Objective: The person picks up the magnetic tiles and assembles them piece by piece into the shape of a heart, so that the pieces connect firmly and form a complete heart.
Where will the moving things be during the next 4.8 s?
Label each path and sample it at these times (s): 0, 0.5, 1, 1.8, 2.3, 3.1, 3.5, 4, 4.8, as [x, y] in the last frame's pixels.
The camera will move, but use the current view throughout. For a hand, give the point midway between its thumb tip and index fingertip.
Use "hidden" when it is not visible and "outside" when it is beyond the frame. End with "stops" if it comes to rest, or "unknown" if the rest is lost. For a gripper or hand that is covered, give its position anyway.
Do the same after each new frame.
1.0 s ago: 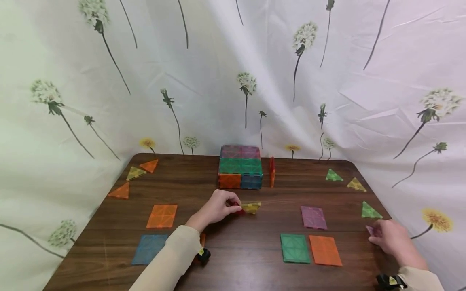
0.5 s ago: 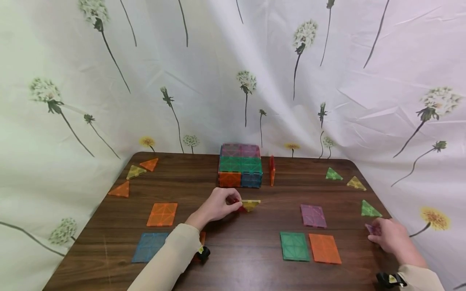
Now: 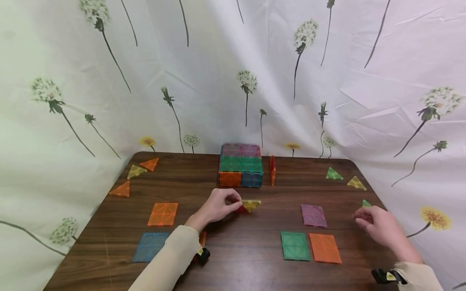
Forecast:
red triangle tile: [240, 209] [239, 208] [240, 208] [242, 209] [240, 207] [277, 161] [290, 153] [284, 167] [285, 166]
yellow triangle tile: [251, 205] [249, 204] [250, 204] [251, 205] [253, 205] [290, 166] [299, 160] [289, 168] [286, 166]
purple triangle tile: [358, 217] [303, 202] [266, 207] [260, 208] [263, 208] [295, 178] [302, 173] hidden hidden
left hand: [232, 203] [230, 202] [231, 202] [233, 203] [224, 198] [148, 184] [126, 189] [124, 194] [125, 195]
right hand: [345, 219] [298, 201] [261, 204] [252, 205] [255, 206] [289, 179] [295, 172] [283, 178] [275, 176]

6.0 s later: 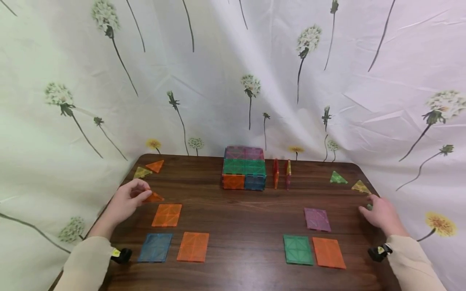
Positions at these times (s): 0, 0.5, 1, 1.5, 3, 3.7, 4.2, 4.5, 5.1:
orange triangle tile: [153, 197] [197, 201] [220, 210] [228, 215] [238, 211] [244, 208] [240, 209] stops
green triangle tile: [369, 207] [373, 213] [368, 214] [328, 196] [252, 211] stops
left hand: [143, 191] [187, 196] [211, 204] [219, 209] [233, 207] [238, 207] [203, 185] [160, 177] [141, 180]
right hand: [355, 203] [362, 213] [358, 210] [322, 199] [247, 213] stops

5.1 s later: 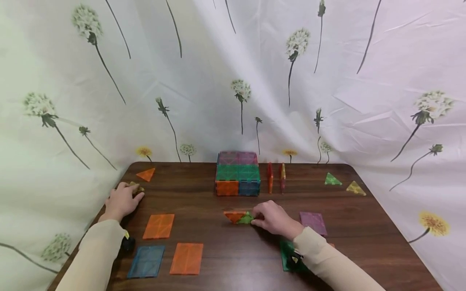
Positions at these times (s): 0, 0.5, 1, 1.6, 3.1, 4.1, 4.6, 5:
orange triangle tile: [234, 217] [234, 216] [234, 215] [234, 215] [236, 218] [297, 160] [296, 171] [295, 171]
green triangle tile: [245, 219] [245, 219] [246, 218] [245, 218] [246, 220] [299, 175] [297, 186] [297, 187]
yellow triangle tile: [136, 188] [137, 198] [149, 197] [203, 214] [227, 222] [289, 154] [291, 170] [291, 171]
left hand: [131, 189] [130, 197] [139, 192] [194, 209] [219, 217] [181, 206] [172, 211] [173, 212]
right hand: [243, 222] [243, 222] [243, 222] [243, 222] [236, 219] [294, 168] [291, 178] [290, 181]

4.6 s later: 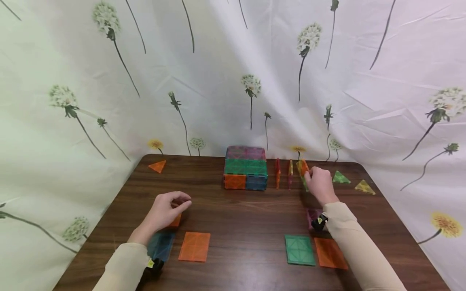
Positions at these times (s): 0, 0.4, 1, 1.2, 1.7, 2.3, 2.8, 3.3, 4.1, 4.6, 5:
orange triangle tile: [158, 167] [158, 167] [158, 167] [158, 167] [158, 167] [159, 165] [162, 174] [159, 181] [219, 202] [235, 213] [238, 215]
green triangle tile: [340, 178] [340, 178] [340, 178] [340, 178] [338, 178] [337, 178] [337, 179] [338, 180] [342, 184] [338, 183] [289, 194]
left hand: [182, 202] [182, 203] [181, 201] [177, 196] [160, 176] [155, 173] [154, 179] [154, 183] [212, 197] [227, 210] [230, 212]
right hand: [299, 175] [297, 177] [297, 176] [301, 173] [322, 174] [325, 177] [325, 178] [326, 181] [332, 182] [327, 179] [278, 192]

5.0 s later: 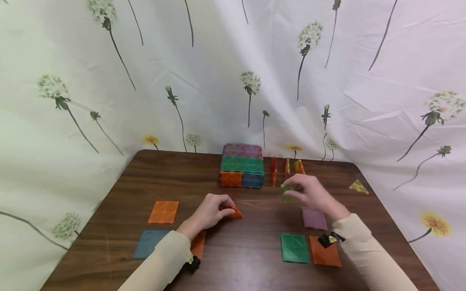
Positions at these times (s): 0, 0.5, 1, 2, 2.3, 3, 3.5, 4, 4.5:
green triangle tile: [288, 192] [245, 209] [247, 211] [251, 212] stops
yellow triangle tile: [358, 187] [358, 187] [358, 187] hidden hidden hidden [355, 188] [341, 195] [291, 201]
right hand: [275, 190] [236, 210] [236, 211] [338, 178] [340, 185] [345, 188] [344, 188] [336, 192] [285, 198]

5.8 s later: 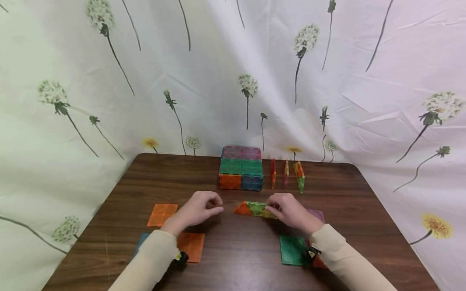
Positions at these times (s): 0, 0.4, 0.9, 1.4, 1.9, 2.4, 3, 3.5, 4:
orange square tile: [162, 214] [168, 214] [167, 213] [181, 205] [219, 213] [228, 212] stops
left hand: [213, 207] [168, 213] [163, 216] [177, 204] [215, 212] [223, 212] stops
right hand: [256, 208] [258, 208] [258, 209] [257, 208] [250, 208] [247, 207] [259, 200] [269, 179] [266, 173]

